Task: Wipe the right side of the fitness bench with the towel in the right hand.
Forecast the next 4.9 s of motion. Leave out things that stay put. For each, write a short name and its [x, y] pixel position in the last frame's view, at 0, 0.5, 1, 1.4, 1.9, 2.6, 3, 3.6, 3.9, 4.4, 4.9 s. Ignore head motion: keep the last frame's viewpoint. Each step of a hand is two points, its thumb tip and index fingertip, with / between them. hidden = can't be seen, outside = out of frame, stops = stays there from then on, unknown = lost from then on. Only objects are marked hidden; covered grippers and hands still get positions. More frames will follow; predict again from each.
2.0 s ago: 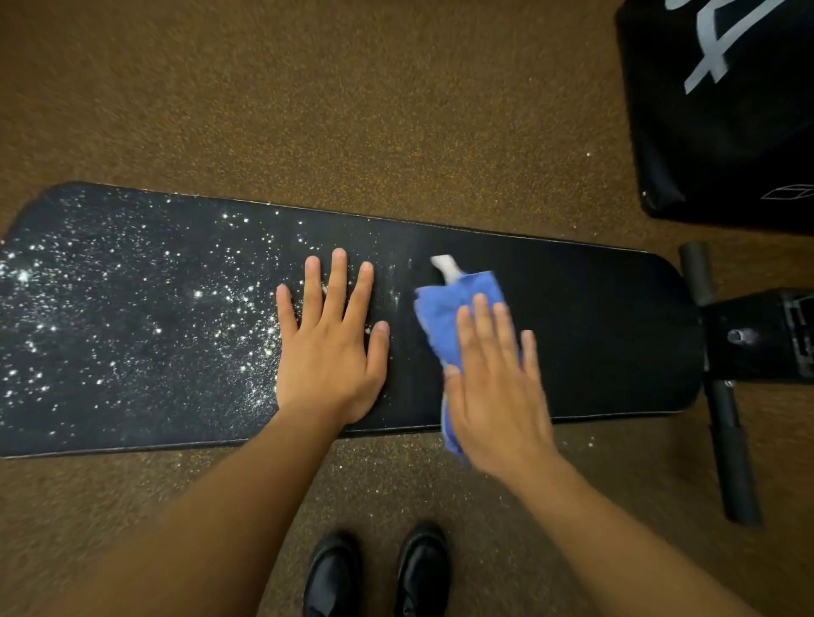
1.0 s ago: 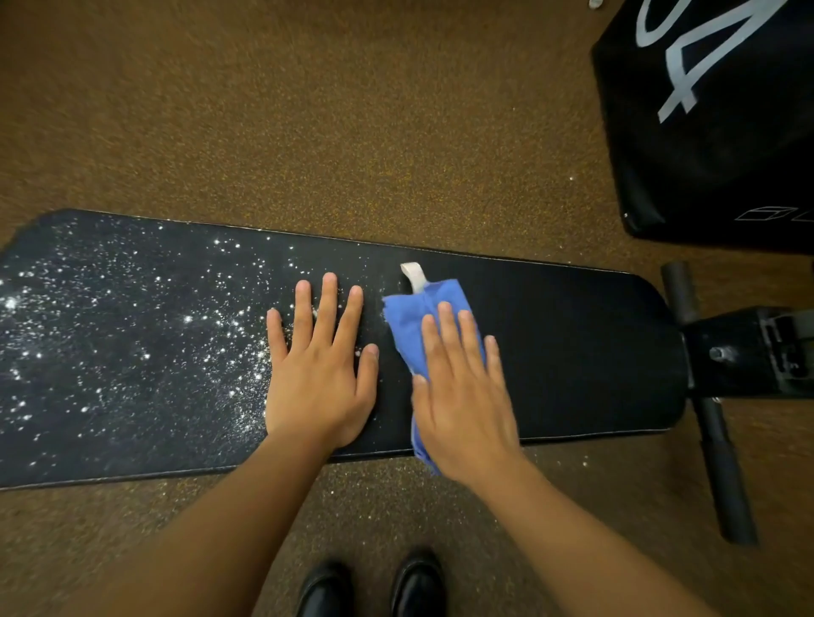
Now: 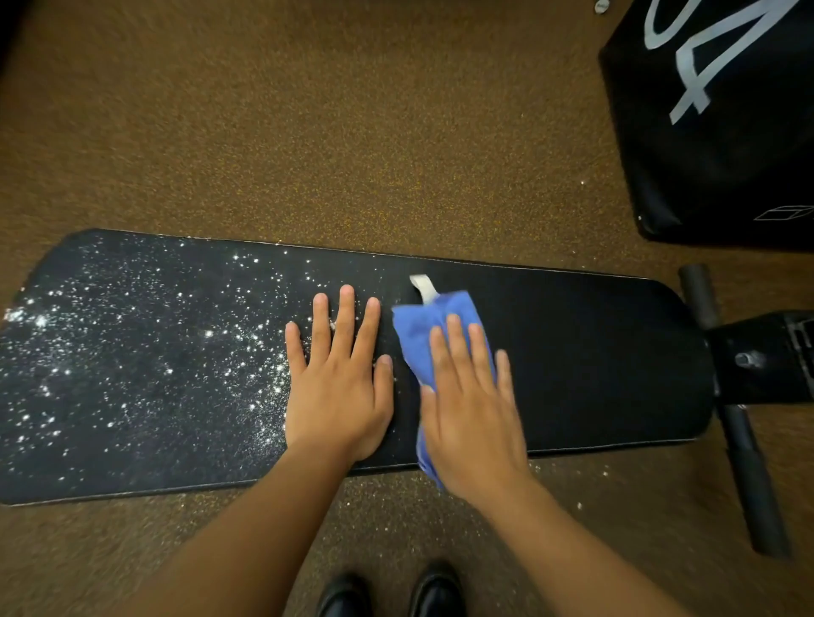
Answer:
blue towel with white tag: [443, 375] [458, 390] [453, 400] [420, 341] [442, 333] [472, 377] [436, 378] [428, 361] [427, 359] [433, 351] [386, 344]
left hand: [382, 353]/[367, 298] [388, 355]/[368, 298] [386, 355]/[366, 299] [387, 355]/[367, 300] [387, 354]/[367, 299] [386, 354]/[368, 299] [383, 353]/[366, 298] [378, 358]/[357, 298] [312, 360]/[284, 298] [293, 348]/[272, 289] [294, 348]/[274, 290]
right hand: [430, 387]/[442, 332] [447, 403]/[460, 349] [443, 416]/[456, 361] [402, 345]/[418, 294] [425, 335]/[446, 285] [460, 383]/[473, 329] [420, 389]/[435, 333] [412, 367]/[426, 312] [408, 361]/[423, 305] [411, 345]/[438, 294] [365, 335]/[389, 285]

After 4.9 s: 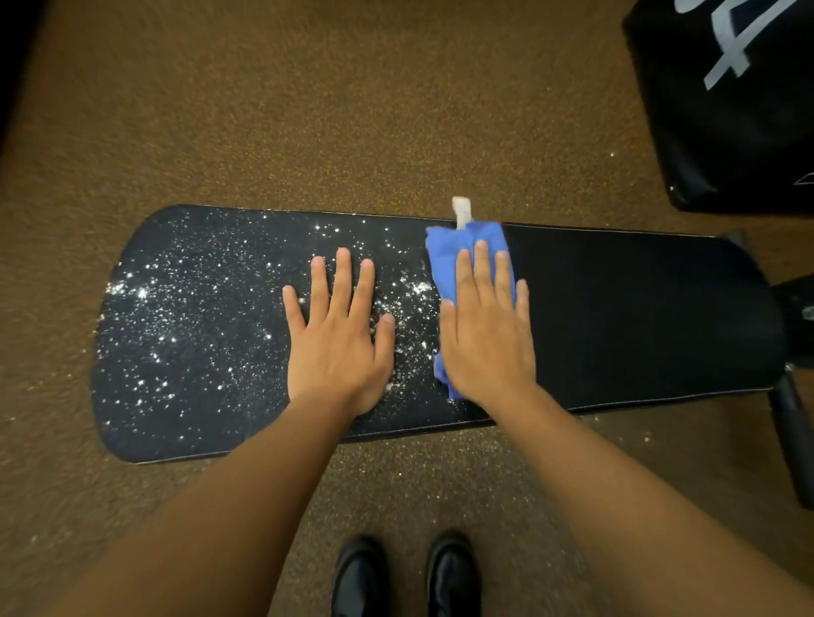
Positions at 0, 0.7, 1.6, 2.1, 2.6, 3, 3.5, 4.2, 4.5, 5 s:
blue towel with white tag: [469, 305] [502, 305] [463, 346] [472, 344] [447, 341] [428, 325] [425, 323] [489, 321] [424, 315] [441, 311]
right hand: [451, 297]/[470, 249] [485, 299]/[512, 256] [450, 355]/[461, 303] [455, 346]/[475, 296] [430, 349]/[448, 296] [411, 327]/[429, 275] [404, 323]/[427, 274] [476, 320]/[494, 271] [403, 317]/[424, 264] [420, 311]/[446, 260]

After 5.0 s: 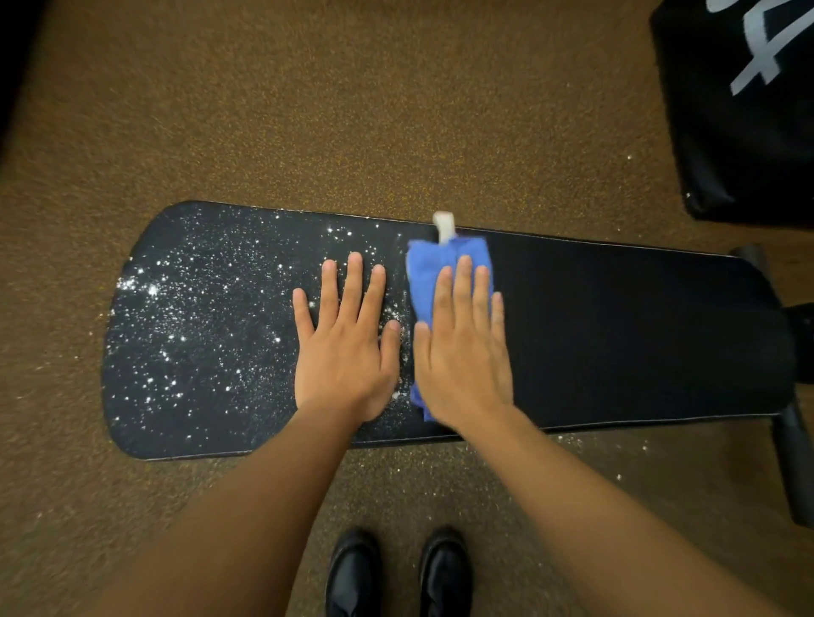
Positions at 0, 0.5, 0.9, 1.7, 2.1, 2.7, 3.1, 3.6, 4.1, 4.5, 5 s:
blue towel with white tag: [449, 321] [438, 345] [456, 300] [498, 291] [475, 338] [480, 290] [432, 296] [436, 317] [389, 337] [404, 289] [382, 299]
left hand: [390, 317]/[371, 264] [386, 316]/[370, 263] [387, 318]/[370, 263] [387, 317]/[370, 263] [386, 315]/[370, 262] [387, 318]/[370, 265] [383, 319]/[366, 265] [306, 309]/[293, 251] stops
right hand: [428, 320]/[457, 269] [419, 353]/[441, 299] [436, 297]/[466, 252] [478, 285]/[507, 244] [462, 343]/[480, 292] [455, 289]/[491, 245] [404, 298]/[433, 242] [409, 315]/[444, 264] [366, 342]/[394, 285] [378, 289]/[413, 243] [358, 300]/[393, 251]

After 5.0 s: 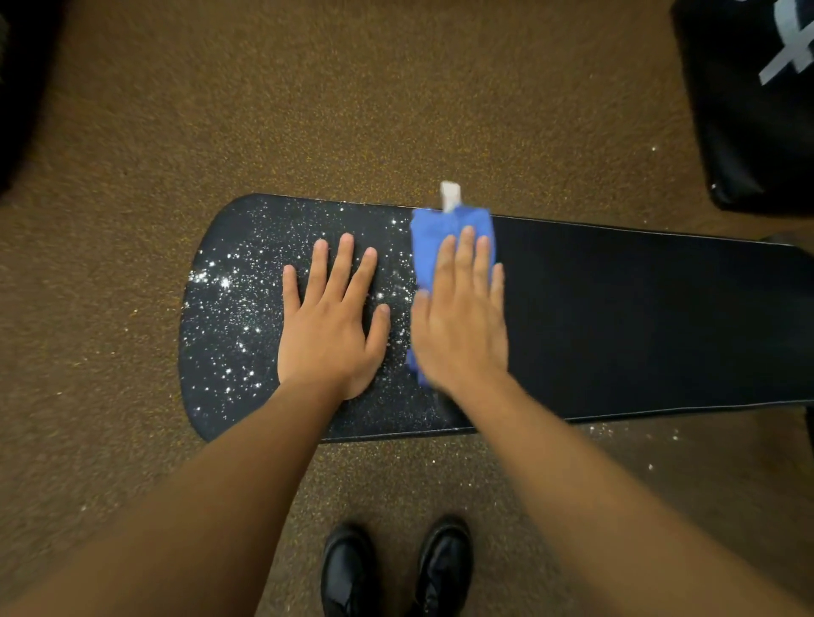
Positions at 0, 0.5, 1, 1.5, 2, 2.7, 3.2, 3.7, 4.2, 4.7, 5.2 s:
blue towel with white tag: [450, 290] [458, 288] [450, 310] [440, 301] [442, 305] [492, 307] [491, 308] [485, 296] [488, 294] [483, 291] [462, 275]
right hand: [428, 291]/[459, 243] [434, 293]/[465, 240] [429, 318]/[456, 262] [421, 309]/[447, 252] [420, 308]/[448, 257] [472, 307]/[503, 261] [469, 306]/[501, 263] [464, 292]/[498, 248] [468, 291]/[501, 248] [464, 286]/[495, 243] [441, 269]/[472, 224]

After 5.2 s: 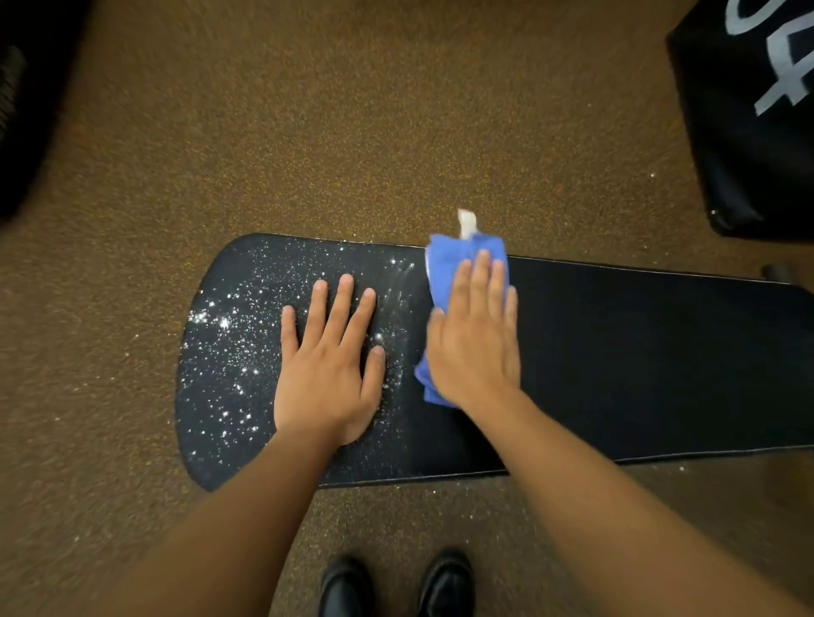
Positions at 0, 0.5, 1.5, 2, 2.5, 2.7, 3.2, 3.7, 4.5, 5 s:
blue towel with white tag: [462, 314] [439, 288] [452, 341] [451, 342] [430, 302] [397, 382] [364, 399] [351, 377] [370, 301] [362, 285]
left hand: [376, 343]/[364, 289] [376, 346]/[364, 291] [376, 343]/[362, 287] [288, 337]/[269, 275] [299, 340]/[285, 280] stops
right hand: [441, 309]/[472, 263] [421, 282]/[446, 236] [426, 344]/[458, 296] [428, 342]/[460, 290] [404, 296]/[440, 250] [379, 390]/[397, 331] [341, 412]/[367, 355] [328, 387]/[354, 327] [344, 300]/[379, 254] [341, 280]/[374, 235]

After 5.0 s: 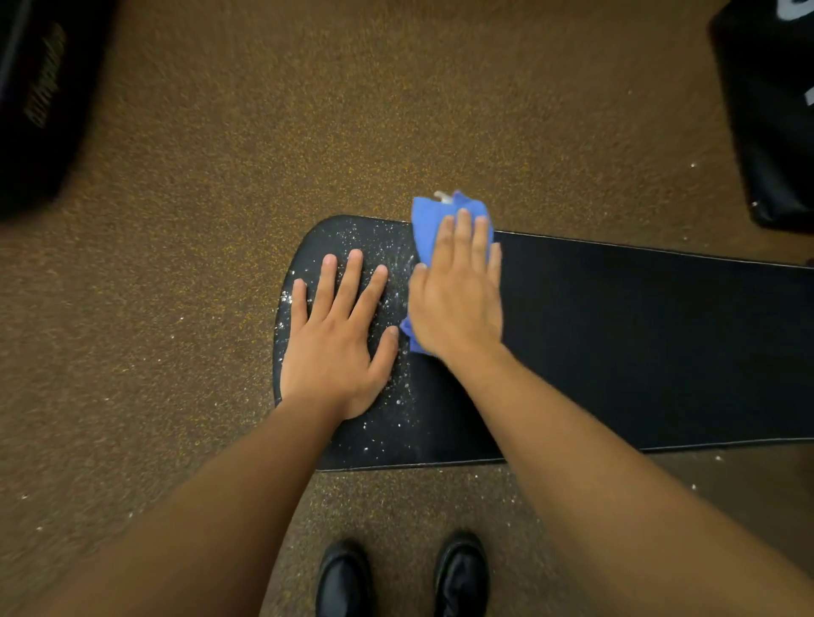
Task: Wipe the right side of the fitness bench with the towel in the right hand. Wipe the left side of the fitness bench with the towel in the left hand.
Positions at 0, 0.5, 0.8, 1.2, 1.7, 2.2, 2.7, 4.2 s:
blue towel with white tag: [446, 270] [447, 293] [491, 334] [446, 377] [434, 345] [430, 306] [449, 284] [401, 318]
left hand: [389, 326]/[375, 267] [387, 328]/[374, 268] [387, 326]/[374, 268] [385, 325]/[374, 267] [385, 325]/[374, 267] [385, 325]/[374, 267] [385, 325]/[373, 266] [450, 325]/[428, 266]
right hand: [428, 264]/[459, 219] [426, 295]/[455, 245] [477, 336]/[501, 286] [431, 395]/[443, 335] [416, 351]/[437, 296] [409, 303]/[437, 257] [426, 282]/[454, 236] [492, 323]/[515, 271]

